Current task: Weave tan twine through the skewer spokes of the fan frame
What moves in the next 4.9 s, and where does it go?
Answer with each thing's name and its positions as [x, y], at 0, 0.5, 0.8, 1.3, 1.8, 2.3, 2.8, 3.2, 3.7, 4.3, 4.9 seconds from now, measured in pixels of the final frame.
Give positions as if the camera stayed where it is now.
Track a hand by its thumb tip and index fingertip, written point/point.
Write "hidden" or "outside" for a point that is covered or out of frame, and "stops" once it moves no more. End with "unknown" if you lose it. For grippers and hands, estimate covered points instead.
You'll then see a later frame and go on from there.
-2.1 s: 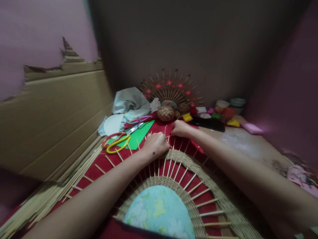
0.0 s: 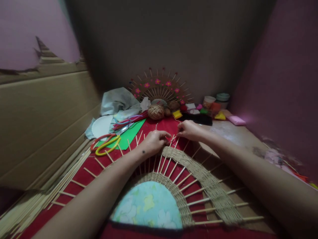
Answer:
tan twine strand: [176, 135] [176, 137] [174, 134] [175, 134] [176, 141] [178, 146] [177, 146] [174, 142] [177, 141] [180, 139] [184, 136]
left hand: [167, 142]/[172, 140] [163, 139]/[168, 133] [165, 142]/[168, 138] [173, 145]/[170, 144] [169, 144]/[168, 145] [164, 149]/[163, 150] [166, 158]/[161, 152] [159, 151]/[154, 146] [167, 142]/[170, 140] [170, 142]/[171, 137] [172, 141]/[175, 141]
right hand: [179, 135]/[179, 135] [179, 136]/[180, 137] [176, 133]/[176, 133] [177, 133]/[175, 133] [177, 142]/[178, 141] [180, 150]/[182, 150] [180, 149]/[182, 151] [178, 142]/[178, 145] [181, 143]/[178, 145] [185, 138]/[181, 140] [189, 134]/[185, 135]

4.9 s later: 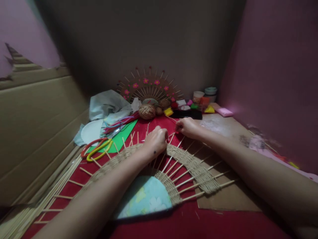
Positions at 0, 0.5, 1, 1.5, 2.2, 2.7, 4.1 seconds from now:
tan twine strand: [175, 133] [175, 129] [175, 130] [177, 134] [180, 135] [183, 133] [193, 129]
left hand: [163, 138]/[167, 138] [173, 140]/[169, 140] [169, 140]/[168, 143] [167, 140]/[166, 143] [175, 145]/[175, 145] [174, 145]/[173, 146] [188, 148]/[184, 151]
right hand: [180, 130]/[176, 131] [179, 130]/[176, 132] [179, 131]/[176, 133] [181, 144]/[178, 144] [185, 141]/[182, 142] [190, 138]/[188, 140] [199, 136]/[195, 139]

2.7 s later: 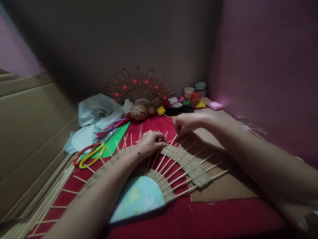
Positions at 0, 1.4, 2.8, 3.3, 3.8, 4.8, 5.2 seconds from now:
woven skewer fan frame with blue floral center: [138, 172] [140, 172] [141, 172] [141, 172] [142, 171] [147, 172] [145, 172]
tan twine strand: [175, 131] [184, 126] [183, 135] [189, 135] [193, 133] [195, 132] [195, 130]
left hand: [167, 144]/[166, 145] [180, 145]/[177, 148] [181, 146]/[181, 146] [189, 152]/[186, 153] [181, 141]/[182, 142] [200, 147]/[197, 148] [196, 152]/[194, 155]
right hand: [182, 135]/[180, 137] [191, 133]/[187, 135] [196, 151]/[191, 154] [205, 147]/[203, 148] [209, 148]/[207, 150] [213, 143]/[207, 146] [212, 143]/[208, 147]

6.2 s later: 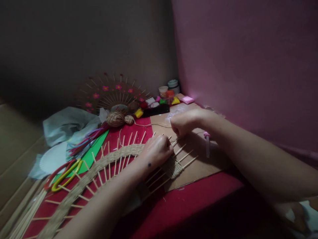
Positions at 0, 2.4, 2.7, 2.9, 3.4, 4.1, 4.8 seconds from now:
woven skewer fan frame with blue floral center: [118, 179] [122, 179] [122, 179] [122, 179] [121, 179] [114, 168] [115, 167]
tan twine strand: [168, 127] [159, 134] [159, 135] [157, 135] [159, 136] [161, 126] [165, 122]
left hand: [169, 147]/[170, 151] [156, 154]/[158, 146] [162, 171]/[169, 149] [165, 183]/[176, 147] [166, 176]/[172, 151] [157, 154]/[159, 141] [167, 137]/[168, 139]
right hand: [183, 136]/[183, 136] [178, 158]/[176, 158] [178, 157]/[177, 159] [178, 156]/[178, 159] [173, 149]/[171, 151] [175, 130]/[173, 134] [178, 129]/[175, 133]

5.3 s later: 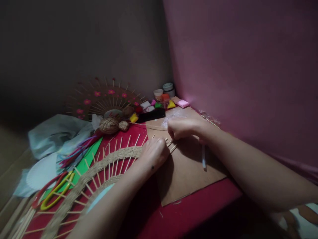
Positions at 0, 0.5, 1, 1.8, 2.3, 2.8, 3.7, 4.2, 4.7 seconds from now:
woven skewer fan frame with blue floral center: [109, 181] [110, 182] [110, 183] [111, 182] [104, 188] [105, 188] [110, 187] stops
tan twine strand: [163, 130] [161, 134] [158, 137] [161, 137] [160, 140] [171, 134] [97, 75] [114, 34] [159, 130]
small ball of tan twine: [124, 125] [124, 125] [124, 125] [124, 125] [124, 125] [125, 128] [129, 133] [119, 129] [109, 134]
left hand: [163, 147]/[163, 150] [166, 150]/[164, 141] [166, 165]/[163, 151] [165, 163]/[161, 151] [166, 166]/[162, 157] [166, 167]/[161, 158] [165, 163]/[162, 157] [164, 163]/[162, 154] [166, 166]/[163, 155]
right hand: [177, 139]/[174, 140] [175, 147]/[173, 150] [173, 154]/[172, 156] [177, 154]/[177, 156] [174, 158]/[178, 158] [172, 135]/[177, 136] [109, 85]/[100, 60] [120, 37]/[127, 20] [148, 108]/[155, 104]

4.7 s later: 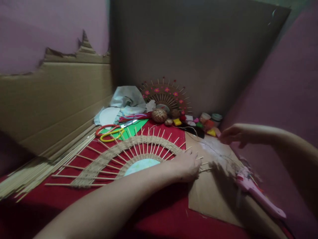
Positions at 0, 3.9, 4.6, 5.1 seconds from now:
woven skewer fan frame with blue floral center: [144, 157] [144, 115] [161, 117] [157, 120]
tan twine strand: [211, 146] [236, 144] [229, 152] [219, 153]
right hand: [218, 126]/[219, 126] [210, 147]/[206, 149] [210, 149]/[211, 159] [205, 150]/[207, 160]

